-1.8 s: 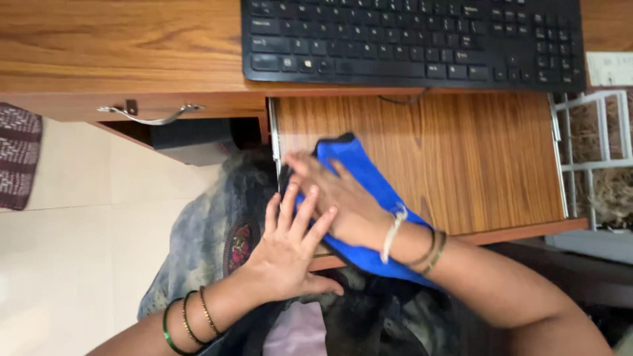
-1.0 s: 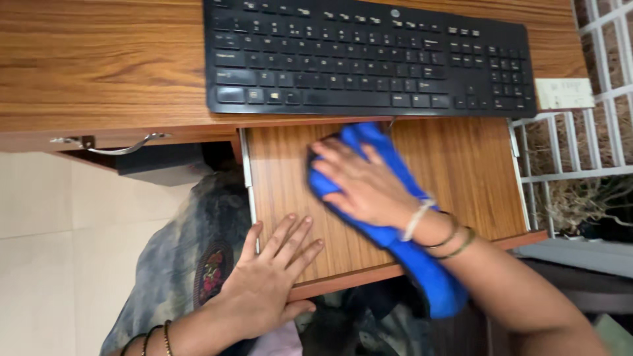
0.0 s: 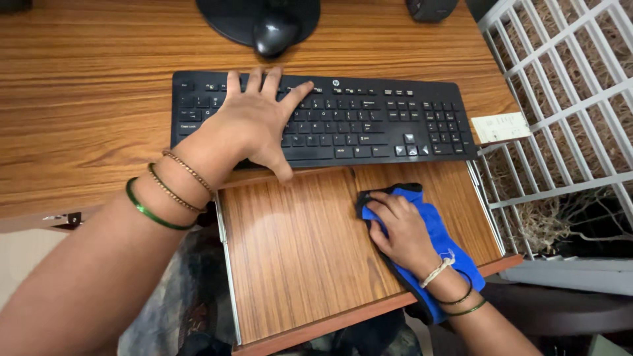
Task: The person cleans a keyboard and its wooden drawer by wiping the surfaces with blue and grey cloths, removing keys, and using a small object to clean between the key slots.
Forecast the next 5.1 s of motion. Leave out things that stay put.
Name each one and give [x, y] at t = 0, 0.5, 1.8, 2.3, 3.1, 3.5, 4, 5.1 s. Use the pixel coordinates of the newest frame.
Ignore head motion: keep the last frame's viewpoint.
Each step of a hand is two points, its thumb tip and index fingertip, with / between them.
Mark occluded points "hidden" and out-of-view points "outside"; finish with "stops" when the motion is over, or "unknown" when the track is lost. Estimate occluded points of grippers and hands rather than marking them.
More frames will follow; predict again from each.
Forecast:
black HP keyboard: [324, 120] [357, 159] [330, 298] [337, 302] [337, 301] [328, 295] [341, 291] [328, 301]
blue cloth with black trim: [427, 242] [427, 258] [438, 292] [441, 286] [434, 281] [408, 278] [470, 265] [401, 313]
left hand: [283, 188]/[308, 82] [294, 234]/[324, 121] outside/[313, 274] [307, 247]/[309, 228] [309, 240]/[290, 210] outside/[325, 258] outside/[328, 258] outside/[327, 266]
right hand: [373, 223]/[370, 206] [405, 210]/[407, 192] [384, 251]/[384, 233] [370, 258]/[377, 236] [376, 254]/[373, 227] [354, 279]/[346, 256] [446, 238]/[444, 217] [375, 276]/[382, 265]

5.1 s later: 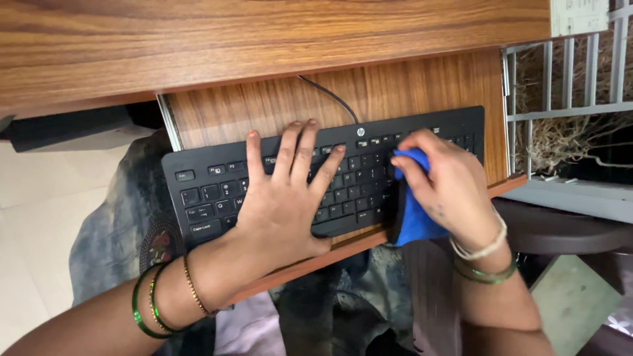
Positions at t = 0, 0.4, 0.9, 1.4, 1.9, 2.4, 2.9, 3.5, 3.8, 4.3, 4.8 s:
black HP keyboard: [331, 185] [332, 186] [342, 188] [315, 191] [291, 196] [291, 205] [295, 214] [301, 226] [311, 221] [318, 214] [312, 218]
blue cloth with black trim: [417, 203] [408, 204] [363, 190] [278, 194] [236, 206] [205, 230] [206, 234] [232, 259] [248, 246] [249, 244] [228, 245]
left hand: [329, 247]/[339, 144] [328, 247]/[338, 147] [295, 258]/[287, 220] [261, 259]/[207, 181] [230, 242]/[143, 169] [228, 250]/[145, 170] [229, 251]/[147, 173] [154, 177]/[167, 199] [189, 185]/[167, 187] [170, 184]/[168, 186] [172, 182]/[187, 168]
right hand: [394, 162]/[404, 150] [385, 166]/[391, 156] [328, 193]/[305, 169] [249, 188]/[228, 160] [210, 183]/[174, 156] [195, 196]/[151, 184] [188, 211]/[151, 201] [202, 174]/[186, 156] [209, 161]/[205, 144] [210, 162]/[203, 144] [185, 208]/[163, 183]

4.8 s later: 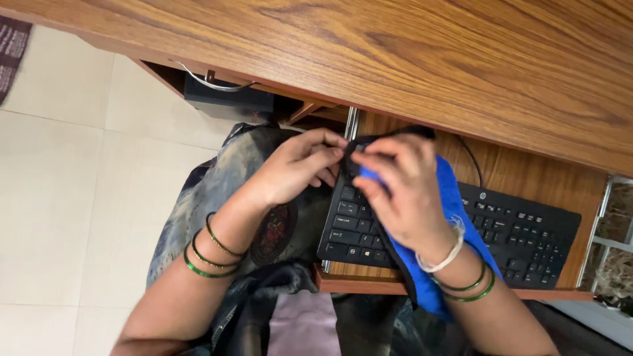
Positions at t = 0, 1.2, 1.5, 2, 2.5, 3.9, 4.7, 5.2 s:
black HP keyboard: [465, 227] [366, 166] [510, 234] [516, 199] [502, 192] [507, 199] [496, 209] [475, 213]
blue cloth with black trim: [435, 218] [333, 206] [450, 213] [504, 216] [477, 221] [477, 221] [477, 221] [507, 216]
grey cloth: hidden hidden hidden hidden hidden [407, 273] [377, 284] [377, 284]
wooden sliding keyboard tray: [470, 210] [470, 210] [466, 200] [491, 180] [480, 181] [488, 190] [489, 202] [475, 203]
left hand: [339, 158]/[346, 152] [264, 234]/[250, 165] [399, 251]/[410, 188] [396, 201]/[411, 177] [386, 209]/[396, 176] [371, 199]/[353, 140] [373, 226]/[355, 166] [368, 231]/[356, 172]
right hand: [359, 181]/[358, 156] [374, 235]/[389, 190] [389, 284]/[413, 241] [418, 218]/[443, 192] [354, 205]/[355, 192] [441, 305]/[443, 282] [552, 233]/[584, 232] [531, 235]/[537, 222]

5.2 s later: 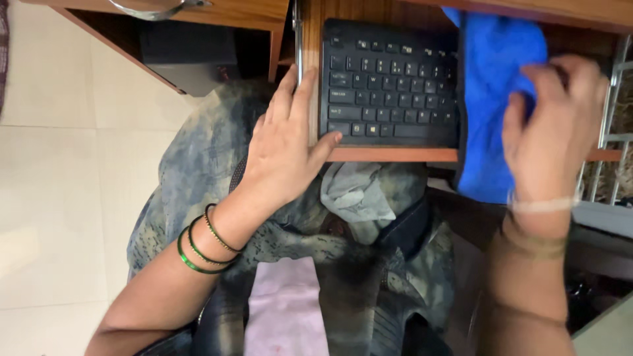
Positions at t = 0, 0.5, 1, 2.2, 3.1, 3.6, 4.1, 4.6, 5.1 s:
black HP keyboard: [450, 94] [429, 111] [437, 105] [416, 119] [422, 130] [426, 131] [423, 130] stops
grey cloth: [354, 193] [334, 226] [360, 75] [355, 85] [377, 93] [378, 94] [365, 104] [362, 108] [367, 110]
wooden sliding keyboard tray: [450, 84] [438, 107] stops
left hand: [335, 140]/[306, 69] [334, 93]/[295, 34] [317, 106]/[292, 45] [305, 97]/[295, 54] [308, 101]/[299, 58] [306, 107]/[297, 62] [304, 103]/[295, 59] stops
right hand: [515, 100]/[520, 81] [355, 259]/[358, 249] [358, 61]/[360, 42] [323, 71]/[310, 61] [329, 71]/[316, 58] [328, 62]/[325, 56] [308, 67]/[302, 59] [314, 72]/[308, 63] [314, 66]/[307, 55]

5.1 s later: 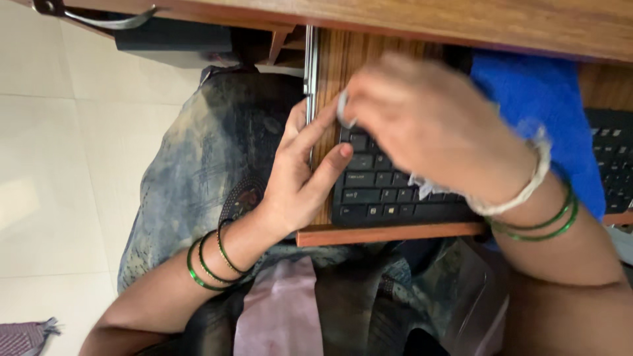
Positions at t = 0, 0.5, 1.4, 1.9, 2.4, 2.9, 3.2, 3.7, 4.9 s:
black HP keyboard: [465, 183] [467, 183] [482, 180] [510, 164] [510, 164] [510, 164] [510, 164] [531, 165] [545, 160]
blue cloth with black trim: [544, 119] [544, 119] [544, 119] [544, 119] [579, 185] [539, 259] [421, 285] [338, 217] [337, 203]
grey cloth: [423, 181] [420, 181] [425, 180] [499, 193] [312, 34] outside outside stops
left hand: [346, 150]/[341, 99] [344, 148]/[340, 98] [347, 149]/[342, 104] [351, 184]/[324, 101] outside [480, 140]/[508, 18] [394, 304]/[393, 255] [393, 113]/[407, 93] [413, 96]/[413, 91]
right hand: [365, 121]/[358, 106] [357, 125]/[352, 114] [361, 121]/[358, 110] [501, 168]/[494, 152] [518, 137]/[559, 87] [573, 298]/[601, 245] [379, 313]/[373, 251] [358, 278]/[364, 231] [362, 276]/[366, 231]

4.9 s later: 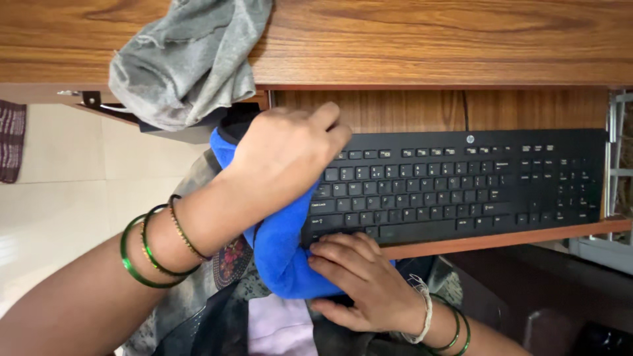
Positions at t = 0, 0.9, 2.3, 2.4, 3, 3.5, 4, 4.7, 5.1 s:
black HP keyboard: [457, 185] [454, 190] [444, 201] [444, 201] [446, 186] [444, 184] [440, 186] [435, 188] [431, 184]
blue cloth with black trim: [279, 237] [260, 239] [249, 299] [235, 276] stops
grey cloth: [188, 61] [188, 61] [188, 61] [188, 61] [232, 108] [311, 133] [316, 137] [296, 154] [290, 154]
left hand: [324, 145]/[324, 141] [291, 155]/[295, 148] [230, 222]/[223, 197] [237, 202]/[225, 165] [298, 118]/[328, 92] [294, 152]/[312, 140] [293, 158]/[303, 146] [270, 165]/[290, 154] [282, 154]/[287, 145]
right hand: [314, 307]/[313, 262] [316, 303]/[317, 262] [346, 244]/[346, 216] [359, 215]/[362, 188] [369, 179]/[375, 158] [355, 191]/[358, 168] [349, 198]/[353, 175] [332, 217]/[336, 186] [327, 216]/[333, 186]

